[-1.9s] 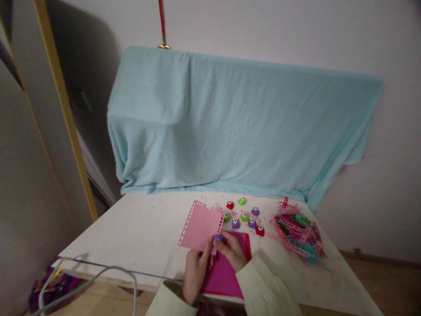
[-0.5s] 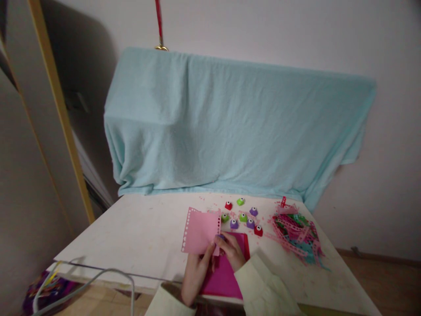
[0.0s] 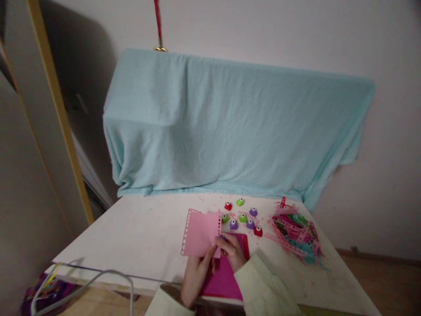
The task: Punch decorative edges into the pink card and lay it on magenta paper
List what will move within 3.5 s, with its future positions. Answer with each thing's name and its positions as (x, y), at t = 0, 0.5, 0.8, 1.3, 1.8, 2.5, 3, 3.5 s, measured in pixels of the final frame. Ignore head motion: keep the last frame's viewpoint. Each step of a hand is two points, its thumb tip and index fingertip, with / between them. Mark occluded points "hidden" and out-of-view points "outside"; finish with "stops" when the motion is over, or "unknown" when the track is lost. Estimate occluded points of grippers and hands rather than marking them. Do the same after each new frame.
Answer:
left hand: (215, 246)/(216, 263) (211, 247)/(213, 249) (211, 245)/(215, 249) (209, 247)/(209, 247) (210, 244)/(210, 263) (207, 243)/(206, 260) (208, 244)/(209, 258) (209, 249)/(211, 247)
right hand: (217, 238)/(216, 244) (216, 240)/(213, 244) (217, 238)/(214, 240) (227, 227)/(221, 244) (224, 229)/(221, 243) (219, 233)/(218, 247) stops

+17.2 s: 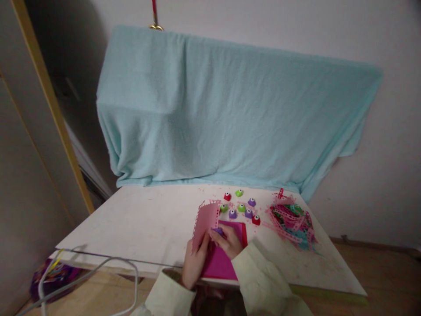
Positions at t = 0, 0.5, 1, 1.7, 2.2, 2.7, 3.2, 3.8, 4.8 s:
purple craft punch: (219, 232) (219, 231) (221, 229) (230, 218) hidden hidden hidden (246, 216) (237, 215)
right hand: (211, 231)/(213, 239) (213, 230)/(214, 239) (216, 225)/(215, 232) (231, 214)/(227, 219) (233, 220)/(229, 219) (231, 221)/(228, 224) (234, 220)/(233, 220) (240, 217)/(242, 214) (236, 214)/(235, 211)

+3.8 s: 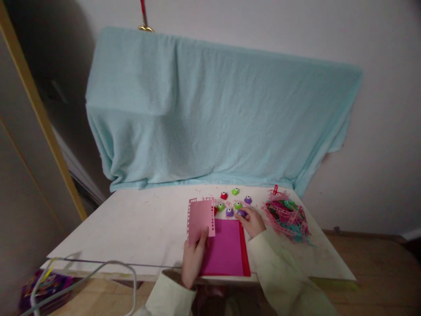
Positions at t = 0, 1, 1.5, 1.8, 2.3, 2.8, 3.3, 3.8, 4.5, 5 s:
purple craft punch: (242, 213) (233, 213) stops
green craft punch: (238, 206) (238, 206) (238, 206) (238, 206) (240, 202) (254, 194) (233, 216) (222, 231) stops
left hand: (206, 230)/(209, 244) (207, 231)/(209, 244) (207, 231)/(209, 246) (207, 230)/(210, 242) (207, 229)/(210, 236) (207, 229)/(209, 237) (208, 230)/(209, 239) (207, 229)/(210, 241) (207, 230)/(209, 238) (207, 229)/(210, 235)
right hand: (237, 214)/(238, 211) (233, 212)/(231, 209) (244, 208)/(241, 199) (238, 209)/(235, 203) (239, 204)/(239, 200) (248, 195)/(248, 193) (232, 209)/(227, 212) (220, 220)/(221, 234) (215, 221)/(215, 232) (217, 219)/(219, 233)

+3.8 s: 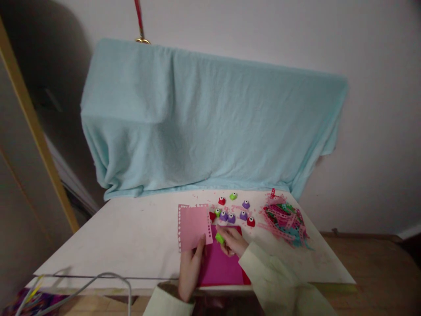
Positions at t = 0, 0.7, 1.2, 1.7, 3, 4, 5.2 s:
left hand: (205, 237)/(208, 249) (205, 237)/(207, 247) (205, 237)/(207, 243) (205, 237)/(209, 248) (206, 238)/(208, 238) stops
right hand: (217, 226)/(219, 242) (213, 228)/(213, 239) (215, 226)/(217, 240) (215, 225)/(219, 240) (208, 244)/(206, 242) stops

